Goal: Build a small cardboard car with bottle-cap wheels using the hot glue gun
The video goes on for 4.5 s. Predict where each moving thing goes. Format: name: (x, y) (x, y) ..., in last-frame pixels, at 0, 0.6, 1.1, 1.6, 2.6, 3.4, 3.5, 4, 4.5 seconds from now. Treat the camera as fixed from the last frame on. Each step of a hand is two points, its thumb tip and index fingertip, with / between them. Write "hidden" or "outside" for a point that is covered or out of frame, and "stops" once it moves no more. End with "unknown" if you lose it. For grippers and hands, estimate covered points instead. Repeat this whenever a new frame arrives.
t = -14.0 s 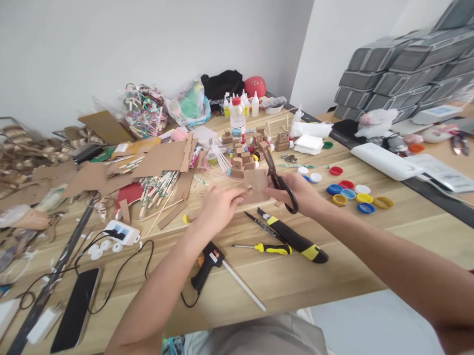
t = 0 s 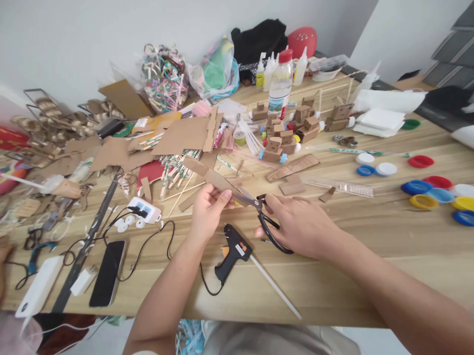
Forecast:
brown cardboard strip: (216, 180) (214, 180) (211, 181) (217, 185) (222, 191) (222, 195) (223, 195) (227, 196) (228, 195)
left hand: (240, 188)/(228, 191) (237, 190)/(228, 193) (238, 191)/(225, 196) (243, 195)/(225, 203) (238, 194)/(225, 196) (248, 200)/(232, 198) (247, 200)/(231, 198) (250, 205)/(235, 204) (238, 194)/(226, 191)
right hand: (252, 224)/(265, 213) (242, 222)/(263, 215) (252, 217)/(261, 215) (252, 218)/(264, 212) (246, 222)/(261, 214) (249, 221)/(262, 215) (250, 219)/(261, 215) (248, 221)/(261, 214) (253, 218)/(261, 215)

